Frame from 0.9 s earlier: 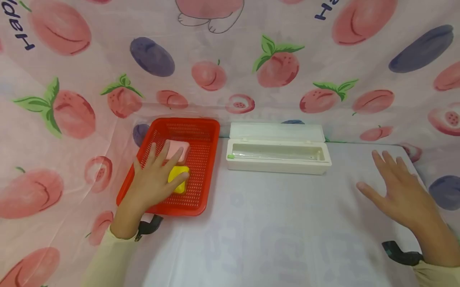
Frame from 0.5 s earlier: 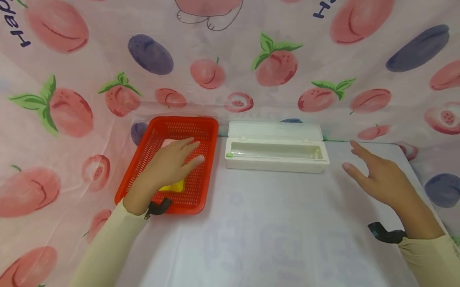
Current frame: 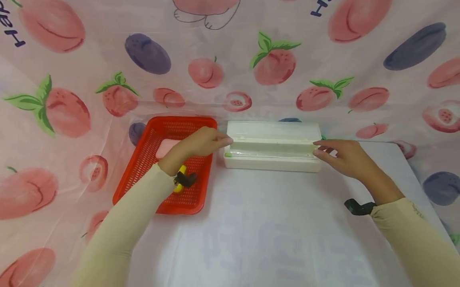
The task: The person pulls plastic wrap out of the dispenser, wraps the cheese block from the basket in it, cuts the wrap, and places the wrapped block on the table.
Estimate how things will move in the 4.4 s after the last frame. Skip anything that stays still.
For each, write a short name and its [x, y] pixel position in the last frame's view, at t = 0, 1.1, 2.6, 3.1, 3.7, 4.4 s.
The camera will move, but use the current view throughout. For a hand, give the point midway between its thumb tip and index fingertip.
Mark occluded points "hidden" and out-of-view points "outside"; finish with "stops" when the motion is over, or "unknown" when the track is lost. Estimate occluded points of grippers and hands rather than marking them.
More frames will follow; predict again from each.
left hand: [233, 142] [264, 149] [261, 150] [254, 149] [251, 146] [247, 144]
right hand: [315, 149] [288, 149] [284, 154] [287, 153] [294, 156] [301, 148]

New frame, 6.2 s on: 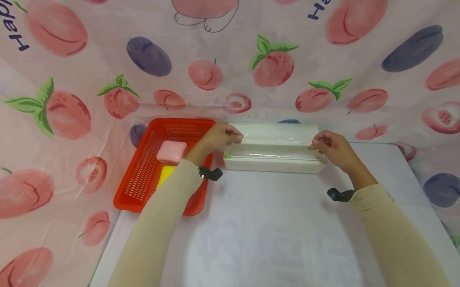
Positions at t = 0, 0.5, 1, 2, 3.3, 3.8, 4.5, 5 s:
clear plastic wrap sheet: [275, 148] [275, 148] [276, 144] [275, 140] [275, 135] [276, 132] [278, 128] [279, 124]
left hand: [243, 139] [243, 138] [247, 132] [244, 124] [239, 115] [239, 110] [240, 102] [242, 96]
right hand: [313, 142] [314, 142] [315, 143] [318, 134] [320, 125] [323, 121] [326, 116] [330, 112]

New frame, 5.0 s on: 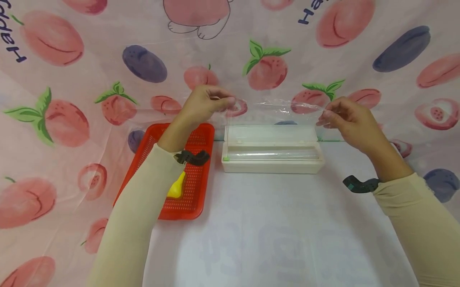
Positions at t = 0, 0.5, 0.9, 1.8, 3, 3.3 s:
clear plastic wrap sheet: [273, 127] [274, 123] [274, 121] [275, 116] [278, 110] [278, 108]
left hand: [237, 101] [239, 95] [237, 91] [235, 83] [235, 70] [235, 66]
right hand: [323, 114] [325, 110] [326, 105] [332, 95] [339, 83] [341, 80]

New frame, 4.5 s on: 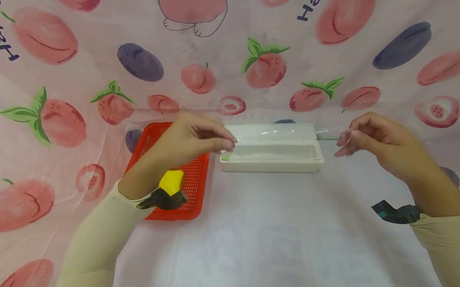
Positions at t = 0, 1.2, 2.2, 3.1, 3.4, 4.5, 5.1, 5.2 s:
clear plastic wrap sheet: [280, 143] [272, 202] [274, 205] [271, 207] [270, 210] stops
left hand: [233, 146] [241, 249] [240, 252] [232, 242] [228, 243] [220, 238] stops
right hand: [349, 137] [327, 228] [318, 246] [318, 246] [320, 246] [325, 243] stops

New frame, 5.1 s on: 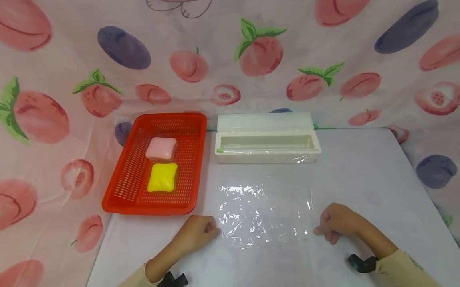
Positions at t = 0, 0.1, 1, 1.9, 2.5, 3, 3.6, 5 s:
yellow cheese block: [162, 177] [162, 177] [162, 177] [162, 177] [164, 178] [165, 178] [165, 176] [226, 177]
left hand: [218, 232] [219, 234] [181, 181] [156, 168] [159, 175] [158, 176] [156, 172] [212, 173]

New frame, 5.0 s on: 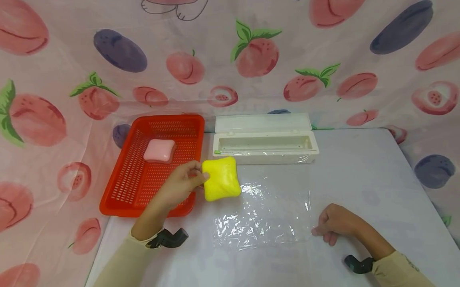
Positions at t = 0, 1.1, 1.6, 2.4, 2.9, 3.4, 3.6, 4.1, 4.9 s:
yellow cheese block: [221, 179] [261, 210] [264, 213] stops
left hand: [210, 174] [251, 206] [254, 208] [254, 210] [254, 210] [255, 210] [255, 210] [240, 222] [225, 246]
right hand: [319, 234] [318, 233] [319, 234] [318, 233] [318, 234] [319, 234] [319, 233] [320, 233] [309, 236]

